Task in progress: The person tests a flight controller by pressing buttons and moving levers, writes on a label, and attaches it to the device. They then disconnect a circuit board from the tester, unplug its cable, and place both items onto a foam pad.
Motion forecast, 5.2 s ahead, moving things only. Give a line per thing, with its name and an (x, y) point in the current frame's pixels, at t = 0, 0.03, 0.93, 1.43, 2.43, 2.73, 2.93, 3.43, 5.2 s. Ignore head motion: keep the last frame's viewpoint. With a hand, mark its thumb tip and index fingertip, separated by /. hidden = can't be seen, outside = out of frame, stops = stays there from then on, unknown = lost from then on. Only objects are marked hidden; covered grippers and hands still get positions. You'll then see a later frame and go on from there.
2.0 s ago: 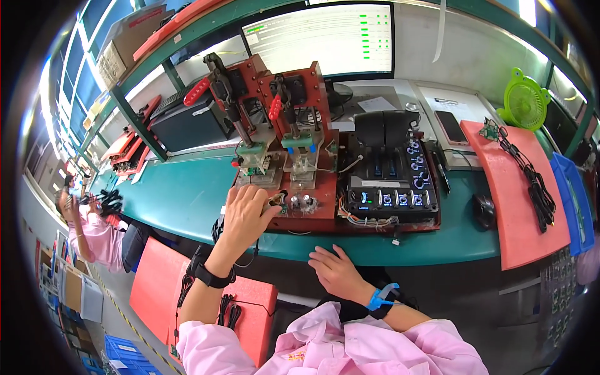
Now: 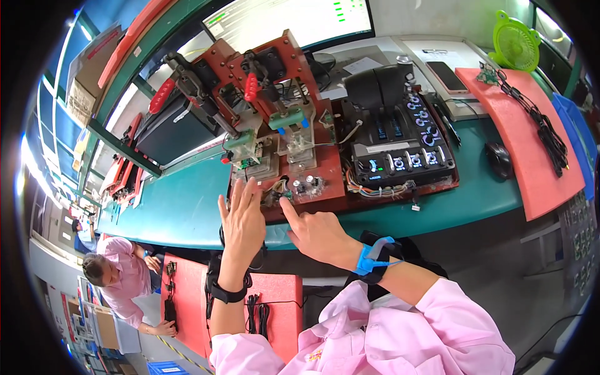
left hand: (251, 214)/(255, 192) (253, 214)/(255, 191) (298, 217)/(294, 185) (295, 214)/(289, 181) (312, 204)/(306, 178) (296, 213)/(286, 186) stops
right hand: (293, 233)/(286, 197) (292, 233)/(286, 198) (336, 250)/(332, 235) (351, 236)/(354, 236) (348, 241)/(350, 239) (351, 241)/(354, 239) (351, 241)/(355, 239) (353, 242)/(357, 241) (371, 174)/(373, 167)

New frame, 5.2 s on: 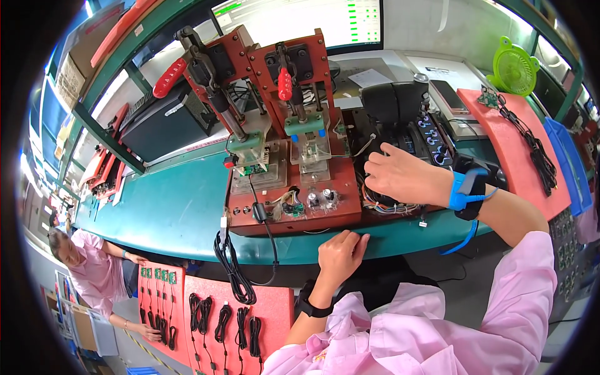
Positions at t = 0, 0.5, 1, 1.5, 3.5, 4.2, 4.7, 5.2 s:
right hand: (385, 189)/(387, 182) (422, 192)/(425, 184) (435, 186)/(437, 179) (444, 167)/(449, 164) (441, 147)/(440, 138) (430, 130)/(433, 136) (429, 128)/(425, 118) (421, 116)/(422, 114)

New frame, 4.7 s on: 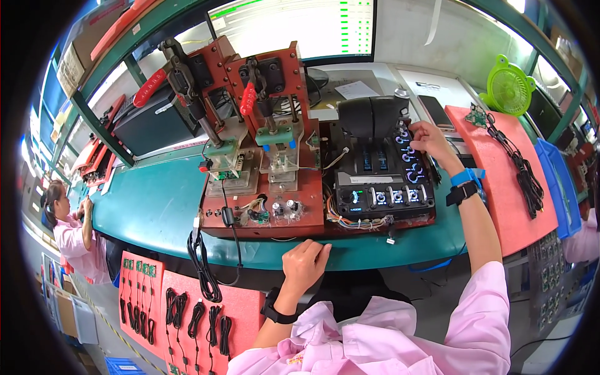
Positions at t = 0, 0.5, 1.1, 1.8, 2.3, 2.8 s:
black flight controller throttle levers: (371, 116) (371, 116) (371, 116) (366, 115) (369, 124) (368, 134)
right hand: (411, 145)/(407, 134) (404, 132)/(405, 130) (434, 78)/(440, 69) (330, 97)/(345, 101) (336, 100)/(348, 100) (330, 111)/(348, 112)

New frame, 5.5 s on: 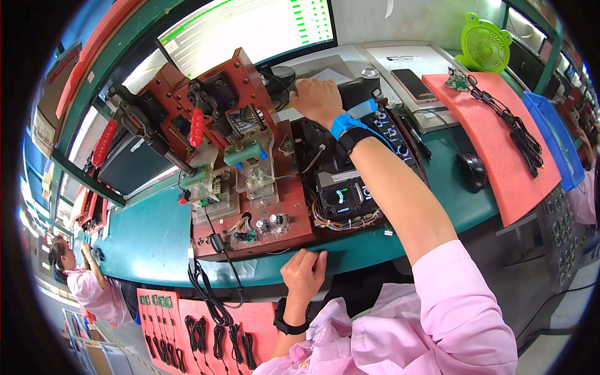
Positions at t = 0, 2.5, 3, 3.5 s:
black flight controller throttle levers: (345, 97) (339, 108) stops
right hand: (293, 96)/(302, 96) (469, 166)/(472, 154) stops

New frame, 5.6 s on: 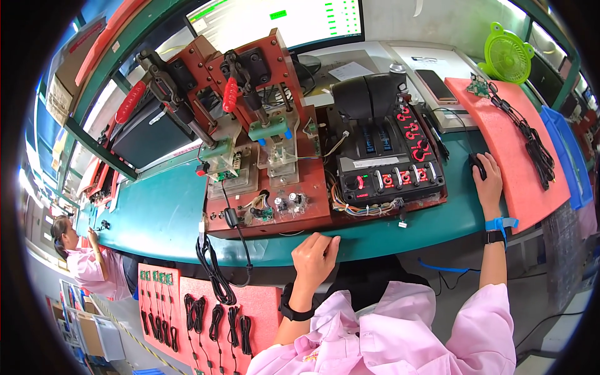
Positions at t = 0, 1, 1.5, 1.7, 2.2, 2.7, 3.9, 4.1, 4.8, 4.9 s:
right hand: (478, 167)/(481, 156) (476, 167)/(481, 155) (478, 168)/(482, 155) (479, 167)/(482, 155) (479, 167)/(483, 155) (478, 167)/(482, 154) (298, 259)/(285, 240) (302, 251)/(289, 236) (306, 266)/(286, 250) (297, 274)/(274, 256)

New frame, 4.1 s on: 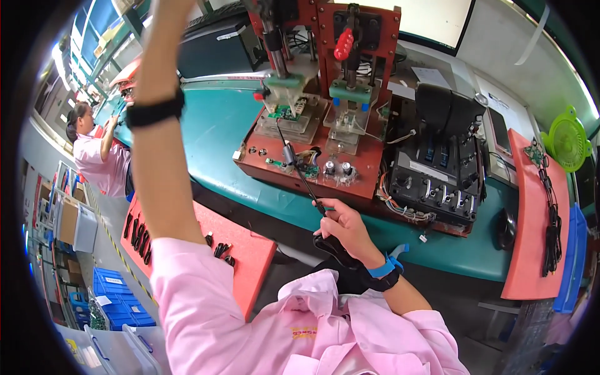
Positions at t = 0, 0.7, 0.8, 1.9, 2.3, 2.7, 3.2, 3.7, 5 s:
green circuit board with black cable: (285, 111) (300, 109) (293, 108) (179, 162) (110, 207) (74, 246) hidden (149, 372) (233, 162)
left hand: outside (235, 98)/(230, 92) (261, 125)/(264, 101) (185, 204)/(162, 182) (138, 260)/(104, 259) (107, 93)/(78, 88) unknown
right hand: (329, 218)/(323, 198) (330, 233)/(317, 210) (322, 236)/(305, 210) (314, 283)/(297, 268) (314, 282)/(309, 268) (308, 273)/(309, 263) (274, 278)/(279, 267) (252, 303)/(245, 293) (211, 195)/(197, 180)

